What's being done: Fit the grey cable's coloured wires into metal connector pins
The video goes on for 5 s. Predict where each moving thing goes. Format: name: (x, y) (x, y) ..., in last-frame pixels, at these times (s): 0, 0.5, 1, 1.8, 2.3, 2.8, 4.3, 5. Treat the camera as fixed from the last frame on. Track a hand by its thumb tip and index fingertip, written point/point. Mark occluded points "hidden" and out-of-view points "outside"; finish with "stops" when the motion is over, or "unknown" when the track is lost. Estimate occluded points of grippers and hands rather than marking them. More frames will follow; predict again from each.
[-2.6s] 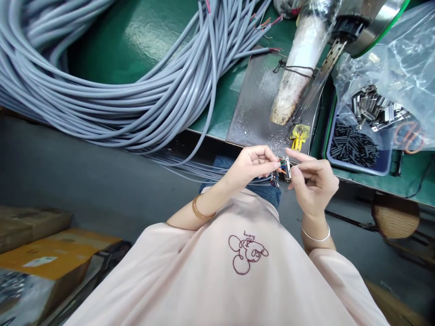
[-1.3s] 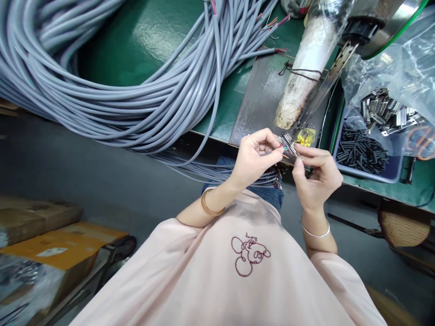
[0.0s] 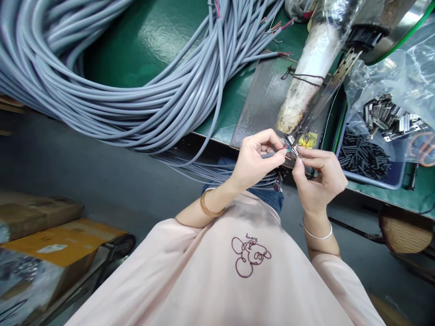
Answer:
metal multi-pin connector: (292, 147) (292, 146) (293, 147) (289, 159) (277, 173) (269, 182) (290, 146) (291, 145)
grey cable with coloured wires: (280, 153) (280, 152) (280, 153) (277, 167) (262, 176) (255, 187) (274, 153) (273, 155)
thin solder wire: hidden hidden hidden (323, 130) (331, 148) hidden hidden hidden
left hand: (288, 152)/(279, 154) (288, 150)/(279, 153) (288, 153)/(278, 154) (283, 166)/(282, 163) (259, 176)/(255, 175) (250, 188)/(247, 183) (286, 149)/(279, 153) (287, 154)/(281, 157)
right hand: (296, 160)/(298, 165) (295, 160)/(297, 163) (295, 161)/(297, 166) (296, 167)/(301, 173) (340, 192)/(362, 192) unknown

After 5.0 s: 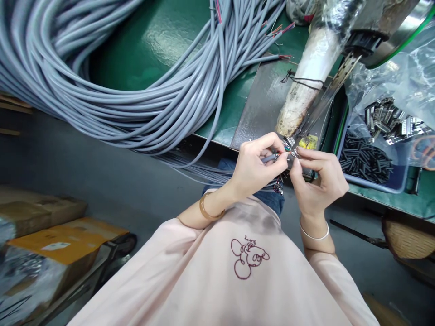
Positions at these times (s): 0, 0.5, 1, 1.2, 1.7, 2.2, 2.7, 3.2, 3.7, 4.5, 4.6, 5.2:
metal multi-pin connector: (291, 148) (290, 151) (298, 180) (295, 181) (287, 163) (285, 180) (296, 175) (295, 169) (297, 169) (289, 171) (288, 171) (286, 161)
grey cable with coloured wires: (273, 158) (278, 158) (281, 177) (281, 185) (273, 170) (272, 181) (280, 179) (279, 175) (282, 174) (274, 177) (273, 176) (276, 167)
left hand: (287, 157)/(281, 159) (287, 160)/(278, 159) (288, 177)/(280, 174) (286, 191)/(285, 192) (279, 170)/(280, 169) (284, 172)/(273, 168) (284, 187)/(283, 182) (281, 177)/(282, 189) (283, 178)/(280, 183) (283, 183)/(279, 182) (282, 182)/(277, 181) (284, 171)/(273, 169)
right hand: (294, 161)/(297, 165) (295, 167)/(299, 171) (302, 170)/(308, 176) (295, 168)/(305, 174) (336, 174)/(336, 174) (288, 185)/(293, 191) (300, 175)/(306, 181) (305, 180)/(306, 171) (288, 180)/(290, 181) (292, 175)/(291, 163) (291, 174)/(290, 163) (323, 180)/(338, 165)

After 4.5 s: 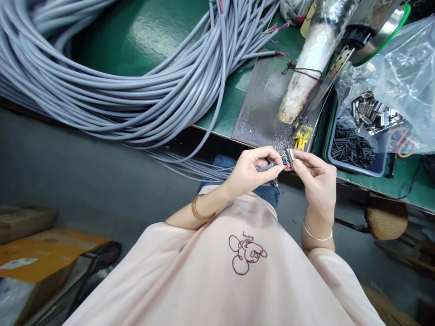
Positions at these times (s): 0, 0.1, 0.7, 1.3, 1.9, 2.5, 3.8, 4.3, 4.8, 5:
metal multi-pin connector: (290, 158) (289, 158) (287, 149) (290, 137) (290, 136) (292, 136) (289, 140) (292, 159) (308, 204) (299, 166)
grey cable with coloured wires: (276, 164) (275, 164) (277, 155) (279, 143) (279, 143) (281, 142) (278, 145) (280, 163) (296, 202) (286, 168)
left hand: (284, 168)/(281, 169) (283, 168)/(278, 168) (285, 158)/(274, 157) (284, 147)/(277, 146) (284, 148)/(277, 145) (286, 146)/(278, 144) (281, 150)/(278, 146) (280, 169)/(284, 169) (301, 208)/(293, 206) (295, 170)/(287, 171)
right hand: (292, 162)/(290, 151) (291, 161)/(289, 151) (320, 164)/(334, 149) (294, 155)/(298, 158) (294, 154)/(299, 156) (295, 153)/(299, 155) (292, 156)/(295, 159) unknown

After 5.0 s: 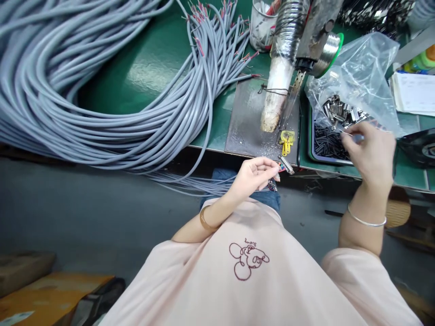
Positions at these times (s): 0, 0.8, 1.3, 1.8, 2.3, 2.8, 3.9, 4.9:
metal multi-pin connector: (287, 166) (284, 163) (284, 164) (284, 164) (284, 163) (277, 154) (274, 143) (274, 139)
grey cable with coloured wires: (276, 169) (275, 167) (274, 169) (271, 168) (275, 171) (268, 161) (266, 149) (266, 145)
left hand: (284, 170)/(278, 172) (282, 166)/(279, 168) (281, 169)/(279, 172) (278, 173)/(278, 163) (282, 174)/(283, 176) (275, 162)/(276, 157) (276, 148)/(265, 152) (277, 143)/(266, 148)
right hand: (343, 136)/(346, 134) (291, 158)/(289, 162) (287, 159)/(290, 168) (277, 167)/(280, 171) (285, 164)/(281, 157) (312, 155)/(315, 148) (282, 156)/(286, 159) (281, 149)/(283, 151)

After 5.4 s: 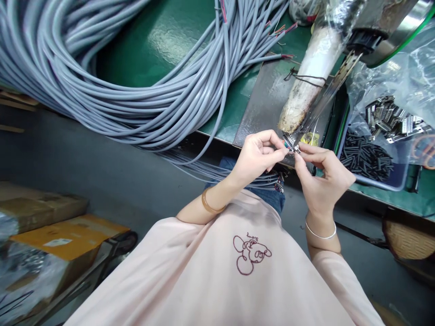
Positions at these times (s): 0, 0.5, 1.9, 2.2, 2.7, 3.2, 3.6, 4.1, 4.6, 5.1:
grey cable with coloured wires: (279, 149) (280, 146) (265, 185) hidden hidden hidden hidden hidden hidden hidden
grey cable with coloured wires: hidden hidden hidden hidden (184, 74) (301, 198) (278, 162) (281, 165) (283, 166) (283, 168)
metal multi-pin connector: hidden hidden hidden hidden hidden hidden (412, 127) (343, 169) (320, 166) (309, 165)
thin solder wire: hidden hidden (347, 146) (329, 121) hidden hidden hidden hidden (333, 123) (333, 123)
left hand: (292, 150)/(278, 152) (295, 147)/(279, 150) (277, 191)/(277, 189) (243, 82)/(230, 65) (201, 104)/(191, 85) (302, 201)/(315, 193) (282, 166)/(283, 164) (289, 167)/(280, 163) (291, 169)/(283, 165) (293, 171)/(284, 168)
right hand: (297, 157)/(299, 159) (295, 154)/(296, 156) (351, 174)/(354, 174) (329, 164)/(335, 157) (389, 152)/(392, 154) (377, 137)/(383, 139) (403, 145)/(420, 142) (372, 162)/(375, 171) (338, 165)/(343, 171) (319, 170)/(326, 176)

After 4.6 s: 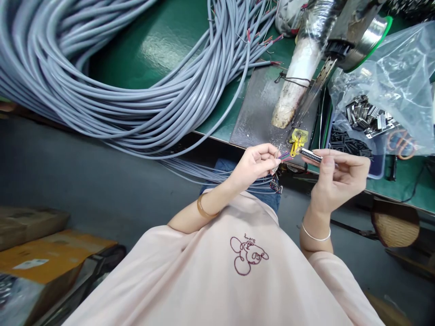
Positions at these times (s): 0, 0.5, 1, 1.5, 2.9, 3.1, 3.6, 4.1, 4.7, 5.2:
metal multi-pin connector: (311, 157) (301, 157) (301, 154) (303, 157) (299, 153) (301, 154) (292, 152) (290, 153) (286, 154) (286, 154)
left hand: (285, 161)/(277, 160) (287, 163)/(278, 162) (286, 166)/(280, 161) (287, 166)/(279, 163) (281, 161)/(275, 163) (280, 160)/(277, 159) (284, 165)/(279, 165) (285, 167)/(283, 167) (286, 166)/(279, 168) (283, 171)/(280, 171)
right hand: (326, 155)/(330, 160) (310, 161)/(316, 166) (306, 157)/(312, 161) (310, 161)/(315, 165) (302, 162)/(305, 162) (303, 163)/(306, 163) (293, 164)/(295, 161) (291, 165)/(292, 165) (287, 167)/(289, 167) (286, 166)/(286, 164)

